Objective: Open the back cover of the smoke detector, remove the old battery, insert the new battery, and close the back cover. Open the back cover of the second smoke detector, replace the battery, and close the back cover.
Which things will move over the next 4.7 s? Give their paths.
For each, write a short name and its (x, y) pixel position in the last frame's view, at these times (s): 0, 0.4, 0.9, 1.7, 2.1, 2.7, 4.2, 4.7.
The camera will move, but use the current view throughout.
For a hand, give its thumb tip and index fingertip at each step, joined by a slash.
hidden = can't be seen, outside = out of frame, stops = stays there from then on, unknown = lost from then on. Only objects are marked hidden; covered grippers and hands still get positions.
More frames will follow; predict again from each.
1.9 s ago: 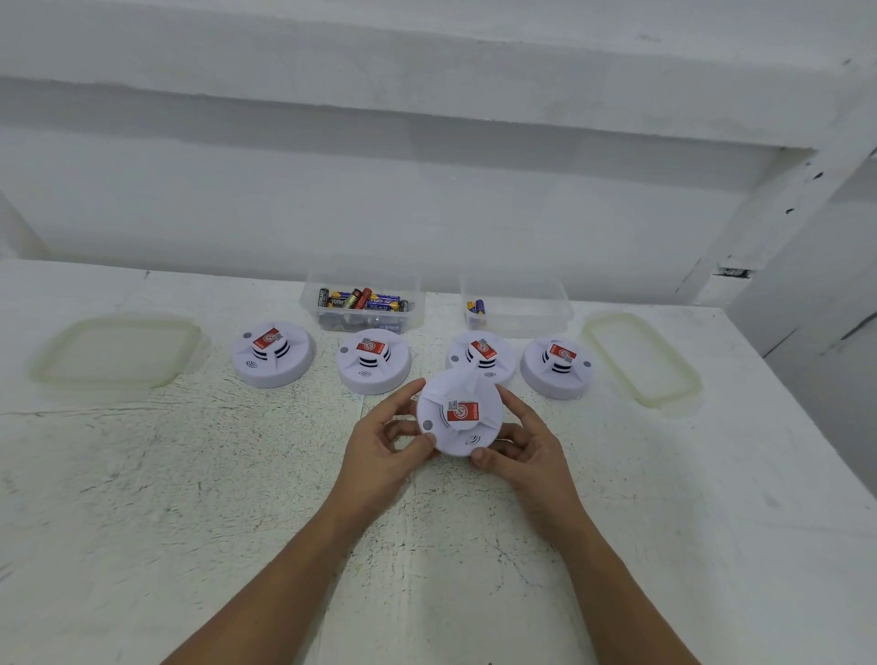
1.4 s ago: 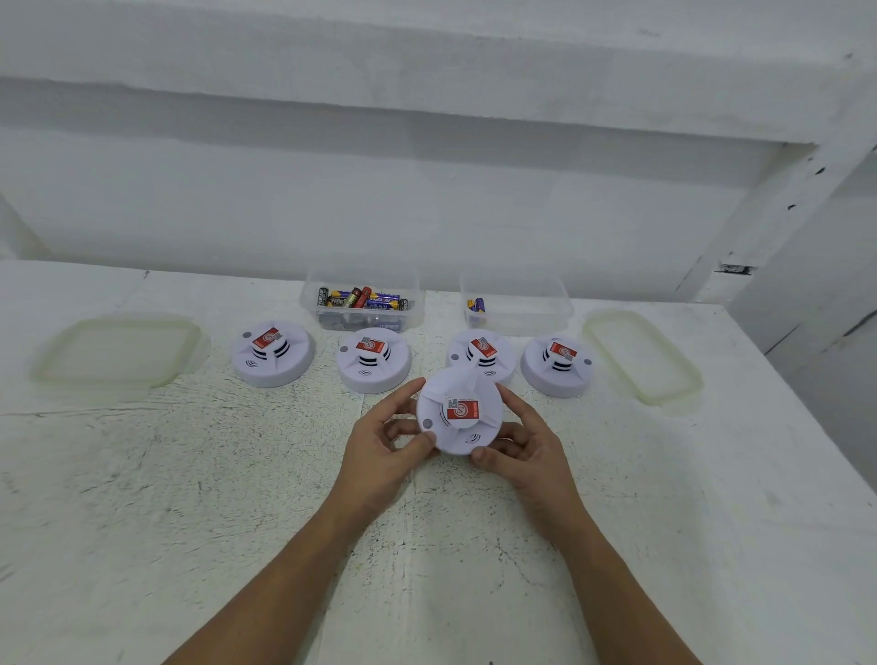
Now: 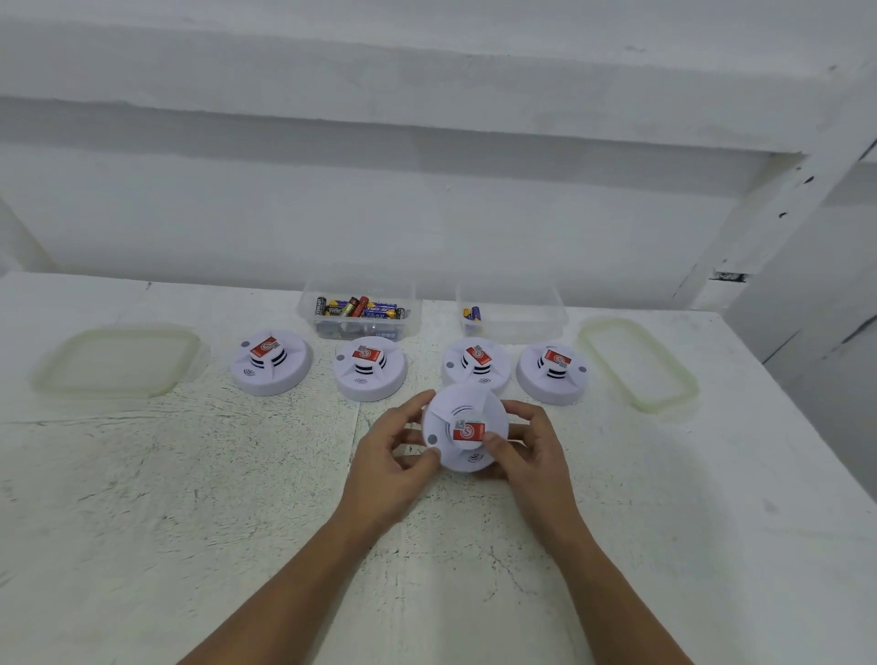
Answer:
white round smoke detector: (465, 428) (605, 434) (663, 451) (635, 453) stops
white round smoke detector: (552, 372) (552, 372) (552, 372) (554, 370) (569, 367) (474, 426) (412, 447) (417, 446)
left hand: (438, 449)/(435, 392) (581, 452)/(578, 392) (644, 463)/(634, 437) (572, 415)/(543, 357) (576, 406)/(542, 351) (454, 417)/(446, 398) (419, 498)/(409, 397) (424, 500)/(407, 404)
right hand: (482, 434)/(496, 407) (610, 430)/(628, 417) (669, 437)/(667, 441) (587, 367)/(583, 376) (599, 364)/(600, 352) (500, 405)/(500, 412) (432, 446)/(403, 407) (428, 453)/(430, 445)

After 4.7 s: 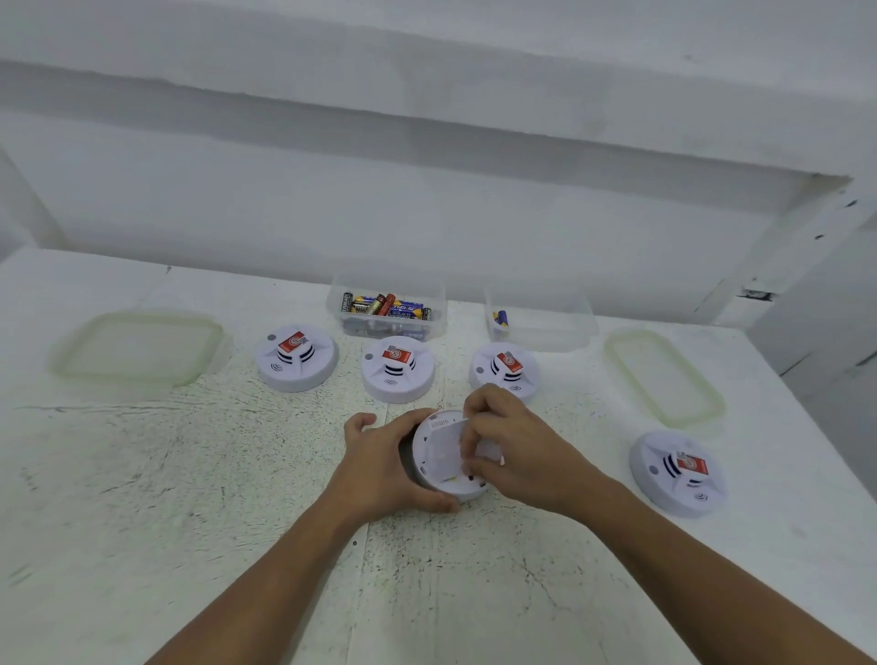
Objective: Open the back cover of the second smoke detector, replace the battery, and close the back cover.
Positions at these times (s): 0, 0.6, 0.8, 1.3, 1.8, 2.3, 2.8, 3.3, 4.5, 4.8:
white flat back cover plate: (452, 451) (562, 434) (559, 441) (570, 446) stops
green battery: hidden (480, 443) (479, 444) (479, 447) (491, 412) (502, 378) (513, 345) (518, 321) stops
left hand: (463, 511)/(441, 410) (465, 509)/(441, 401) (468, 512)/(444, 397) (474, 527)/(450, 402) (476, 493)/(446, 408) stops
right hand: (465, 463)/(469, 455) (566, 456)/(564, 428) (567, 463)/(567, 450) (478, 419)/(469, 421) (469, 419)/(471, 422) (471, 420)/(480, 421) (509, 332)/(517, 326) (504, 315)/(526, 302) (474, 438)/(464, 441) (473, 447)/(475, 448)

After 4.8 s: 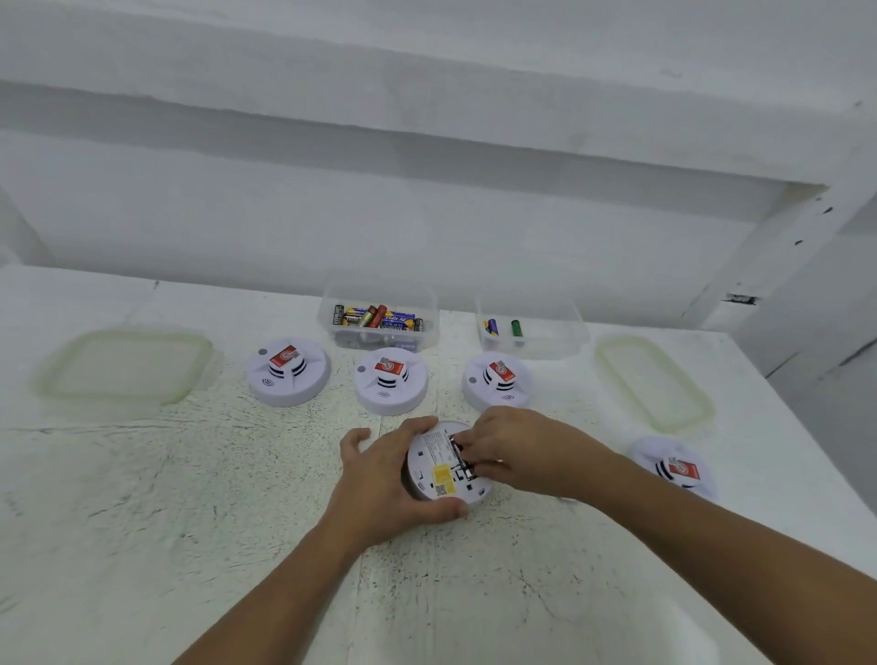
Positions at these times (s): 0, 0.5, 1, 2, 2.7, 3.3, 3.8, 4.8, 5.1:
white round smoke detector: (448, 465) (447, 465) (446, 465) (449, 460) (407, 464) (325, 458) stops
black battery: (460, 457) (461, 456) (470, 457) hidden (502, 328) stops
black and yellow battery: hidden hidden hidden hidden hidden hidden hidden (343, 429) (344, 447)
left hand: (472, 509)/(440, 418) (472, 510)/(440, 420) (471, 513)/(439, 419) (471, 506)/(437, 416) (431, 508)/(397, 413) (343, 499)/(323, 409) (340, 497)/(320, 402) stops
right hand: (467, 459)/(469, 459) (480, 468)/(474, 457) (483, 459)/(464, 454) (521, 320)/(517, 309) (525, 311)/(521, 310) (401, 289)/(390, 291) (353, 314)/(365, 312) (338, 436)/(333, 429) (342, 455)/(333, 435)

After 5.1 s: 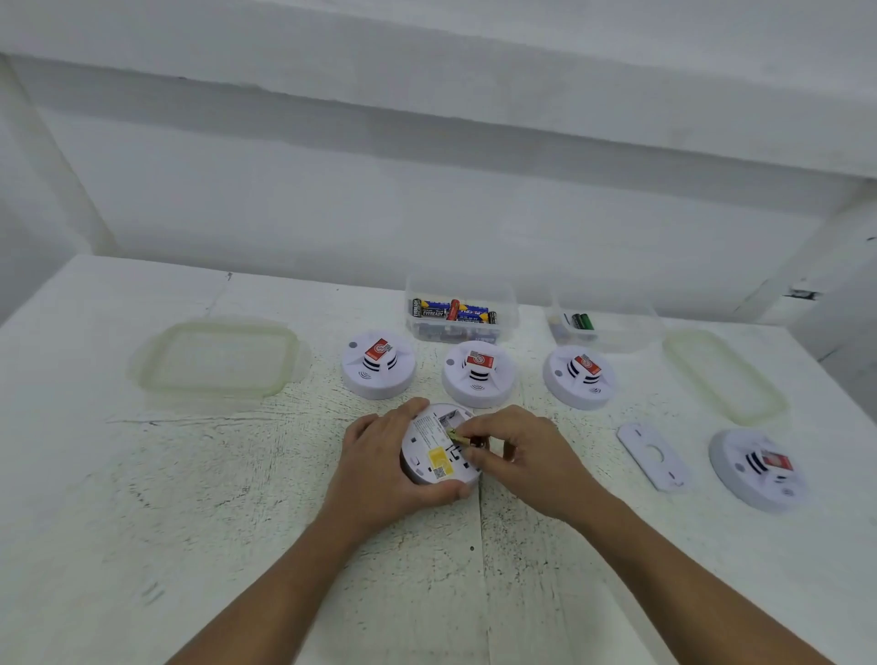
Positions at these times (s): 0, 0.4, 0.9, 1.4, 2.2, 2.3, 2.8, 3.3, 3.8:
right hand: (465, 447)/(452, 427) (468, 451)/(455, 434) (465, 450)/(455, 437) (464, 449)/(451, 434) (466, 454)/(449, 434) (466, 455)/(450, 438) (465, 354)/(456, 370) (465, 300)/(466, 299) (460, 308)/(454, 303)

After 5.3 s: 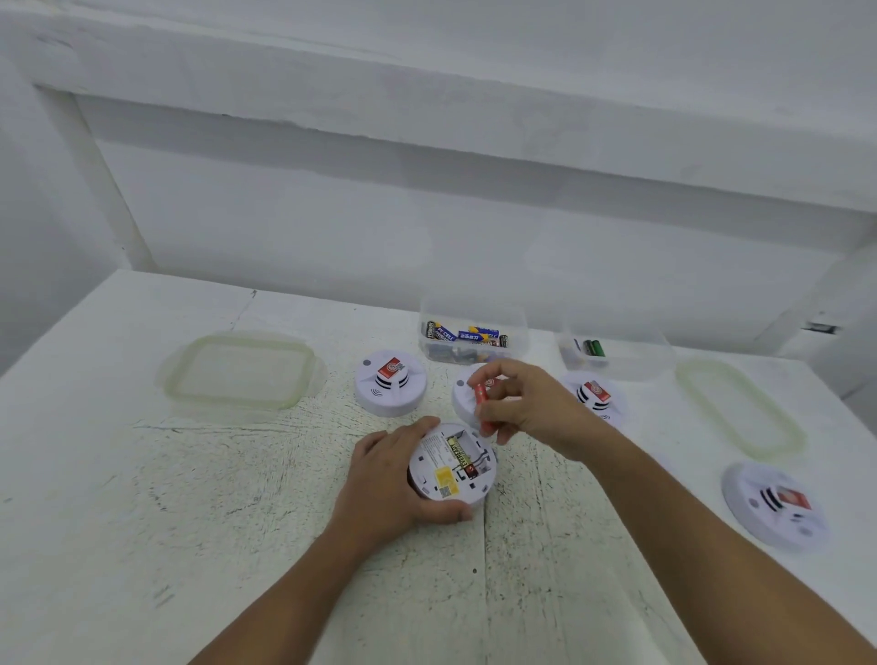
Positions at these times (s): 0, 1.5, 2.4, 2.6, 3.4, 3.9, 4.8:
white round smoke detector: (452, 465) (455, 466) (453, 467) (455, 468) (581, 495) (588, 499) (586, 501)
white flat back cover plate: (663, 486) (663, 486) (663, 486) (663, 486) (664, 476) (662, 474) (584, 496)
black and yellow battery: (462, 457) (461, 456) (461, 457) (463, 458) (589, 486) (597, 489) hidden
red battery: (484, 409) (474, 455) (473, 455) (473, 456) (593, 481) (597, 483) hidden
left hand: (478, 509)/(441, 415) (474, 500)/(432, 420) (474, 499)/(433, 418) (475, 500)/(434, 417) (622, 548)/(554, 436) (602, 570)/(569, 459) (593, 564)/(576, 461)
right hand: (476, 413)/(471, 389) (460, 434)/(466, 439) (463, 434)/(474, 428) (467, 437)/(473, 440) (650, 479)/(667, 488) (642, 486)/(647, 492) (592, 505)/(588, 500)

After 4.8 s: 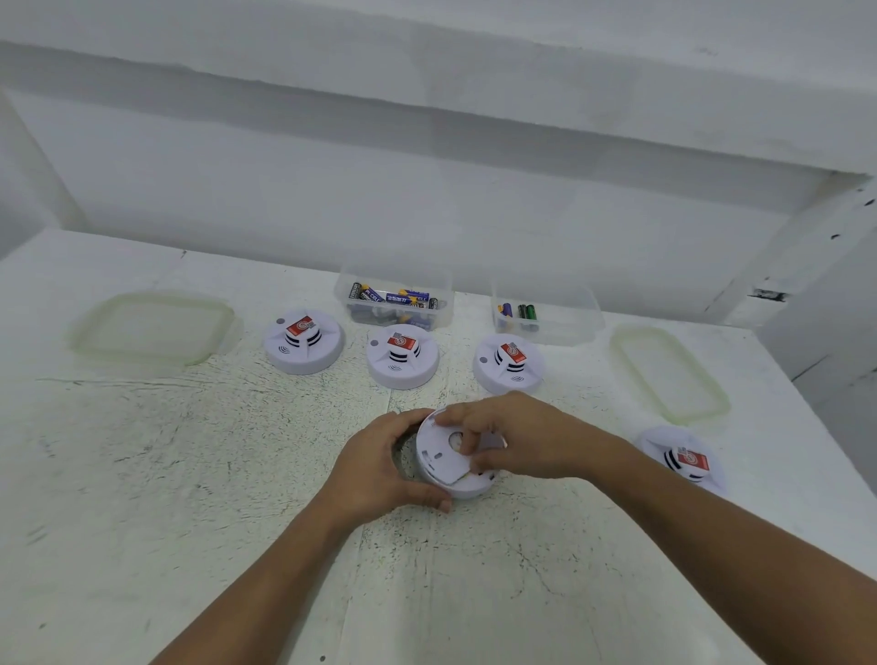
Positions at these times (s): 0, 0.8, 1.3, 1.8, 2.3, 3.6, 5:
white round smoke detector: (459, 454) (454, 451) (453, 451) (454, 451) (461, 446) (487, 420) (483, 418)
left hand: (460, 515)/(451, 415) (459, 512)/(449, 414) (458, 513)/(446, 418) (460, 515)/(444, 419) (463, 498)/(447, 417) (445, 421)/(454, 403) (444, 420)/(455, 403)
right hand: (473, 460)/(472, 455) (455, 467)/(432, 414) (451, 469)/(432, 419) (451, 465)/(452, 433) (493, 490)/(461, 436) (518, 418)/(494, 415) (511, 421)/(501, 399)

